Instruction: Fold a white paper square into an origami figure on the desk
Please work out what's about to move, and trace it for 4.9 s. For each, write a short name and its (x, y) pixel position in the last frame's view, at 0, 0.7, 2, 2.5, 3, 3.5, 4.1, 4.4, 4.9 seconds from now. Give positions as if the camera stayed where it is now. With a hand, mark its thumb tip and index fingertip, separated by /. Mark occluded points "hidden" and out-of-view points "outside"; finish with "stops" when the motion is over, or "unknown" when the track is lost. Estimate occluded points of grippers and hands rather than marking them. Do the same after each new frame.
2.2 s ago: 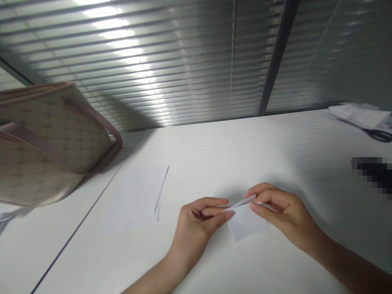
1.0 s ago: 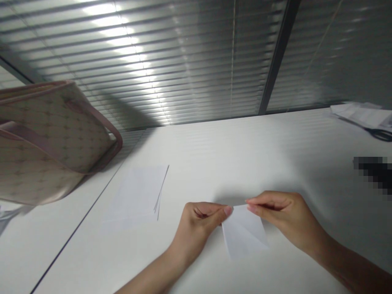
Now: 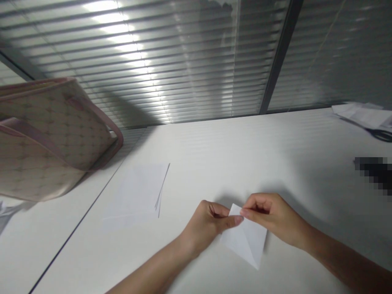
folded white origami paper: (245, 236) (245, 228) (248, 205) (248, 203) (248, 219) (248, 217) (252, 217) stops
left hand: (248, 221)/(228, 237) (249, 221)/(243, 229) (253, 220)/(249, 229) (239, 210)/(242, 210) (238, 231)/(246, 210) (234, 247)/(245, 209) (243, 268)/(251, 218) (235, 249)/(247, 211) (230, 256)/(247, 231)
right hand: (239, 214)/(245, 219) (240, 201)/(250, 215) (245, 192)/(246, 198) (245, 193)/(243, 194) (253, 207)/(247, 198) (256, 204)/(258, 207) (255, 201)/(257, 209) (256, 199)/(258, 207) (256, 199)/(258, 206)

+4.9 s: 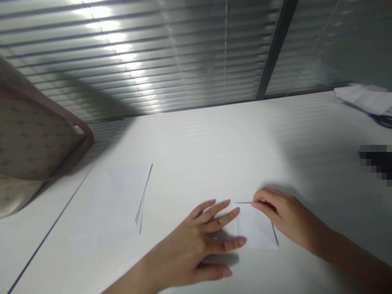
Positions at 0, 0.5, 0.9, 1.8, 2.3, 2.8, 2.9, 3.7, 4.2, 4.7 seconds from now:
folded white origami paper: (255, 226) (254, 227) (253, 228) (251, 228) (251, 228) (252, 227) (252, 227) (252, 228) (252, 228) (247, 231)
left hand: (228, 277)/(247, 245) (221, 263)/(245, 246) (222, 262)/(244, 246) (240, 258)/(242, 240) (231, 269)/(245, 250) (244, 247)/(246, 214) (245, 244)/(244, 210) stops
right hand: (255, 202)/(257, 210) (253, 205)/(258, 211) (251, 213)/(253, 211) (249, 213)/(252, 212) (249, 212)/(253, 212) (248, 212)/(250, 211) (248, 213)/(250, 211) (249, 207)/(249, 211) (254, 215)/(257, 212) (256, 237)/(241, 212)

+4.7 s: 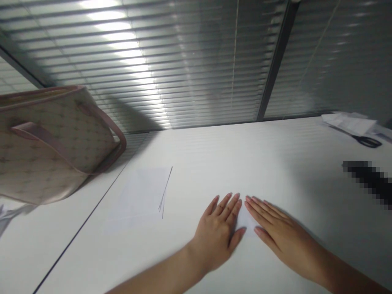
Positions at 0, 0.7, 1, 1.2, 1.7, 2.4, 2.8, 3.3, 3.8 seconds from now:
folded white origami paper: (249, 221) (252, 218) (250, 216) (250, 215) (249, 217) (236, 208) (240, 216) (241, 215) (242, 219)
left hand: (245, 231)/(245, 202) (241, 230)/(250, 202) (241, 232)/(243, 200) (241, 231)/(245, 203) (239, 230)/(243, 206) (232, 208)/(242, 220) (243, 215)/(243, 231) (241, 220)/(248, 226) (252, 226)/(263, 226)
right hand: (257, 229)/(243, 205) (262, 212)/(256, 200) (255, 210)/(248, 200) (256, 208)/(250, 199) (255, 207)/(255, 207) (252, 208)/(255, 206) (253, 207)/(255, 204) (256, 212)/(259, 205) (259, 212)/(262, 210)

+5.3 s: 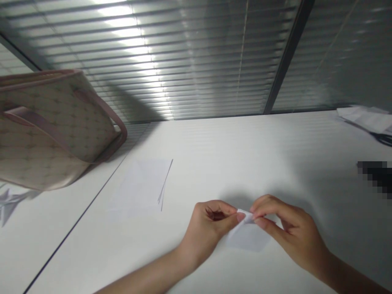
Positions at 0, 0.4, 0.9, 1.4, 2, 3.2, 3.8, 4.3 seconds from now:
folded white origami paper: (249, 232) (248, 236) (245, 238) (244, 235) (246, 238) (245, 238) (246, 227) (243, 221)
left hand: (247, 216)/(240, 221) (246, 218)/(240, 221) (244, 219)/(238, 223) (242, 223)/(237, 221) (238, 225)/(243, 223) (249, 225)/(225, 235) (246, 224)/(244, 226) (243, 222)/(247, 224)
right hand: (254, 220)/(255, 222) (248, 214)/(248, 214) (236, 212)/(239, 217) (234, 217)/(235, 216) (237, 210)/(240, 214) (236, 210)/(238, 215) (242, 204)/(241, 205) (244, 213)/(245, 214)

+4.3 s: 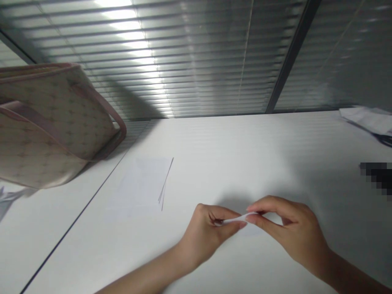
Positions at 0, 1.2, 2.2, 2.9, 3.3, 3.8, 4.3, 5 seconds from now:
folded white origami paper: (246, 222) (247, 216) (250, 210) (246, 203) (247, 200) (245, 197) (234, 198) (231, 208)
left hand: (247, 224)/(250, 225) (241, 202)/(238, 215) (243, 206)/(229, 217) (245, 208)/(231, 218) (247, 212)/(238, 221) (240, 200)/(234, 216) (227, 193)/(225, 202) (223, 193)/(228, 191)
right hand: (248, 215)/(249, 215) (246, 194)/(252, 201) (252, 188)/(257, 195) (251, 183)/(256, 189) (254, 181)/(257, 188) (254, 181)/(256, 187) (259, 184)/(251, 181) (259, 209)/(247, 208)

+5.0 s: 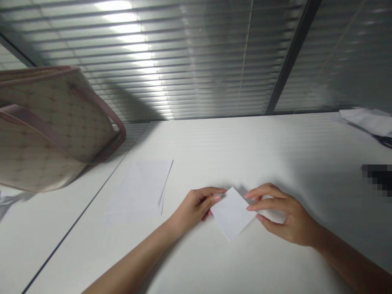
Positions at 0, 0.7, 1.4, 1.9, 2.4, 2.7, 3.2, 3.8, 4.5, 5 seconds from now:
folded white origami paper: (233, 212) (242, 211) (250, 221) (255, 229) (245, 197) (244, 200) (246, 198) (247, 201) (251, 203) (252, 195)
left hand: (224, 197)/(229, 195) (230, 209)/(231, 195) (240, 228)/(239, 203) (240, 223)/(239, 207) (232, 201)/(229, 191) (235, 204)/(235, 197) (231, 206)/(230, 196) (234, 204)/(226, 198) (234, 211)/(231, 195) (231, 205)/(229, 212)
right hand: (261, 213)/(249, 212) (259, 204)/(254, 208) (253, 210)/(247, 209) (257, 216)/(247, 215) (252, 209)/(249, 200) (250, 204)/(249, 206) (248, 207)/(244, 209) (246, 208)/(249, 218) (263, 220)/(260, 221) (266, 212)/(254, 205)

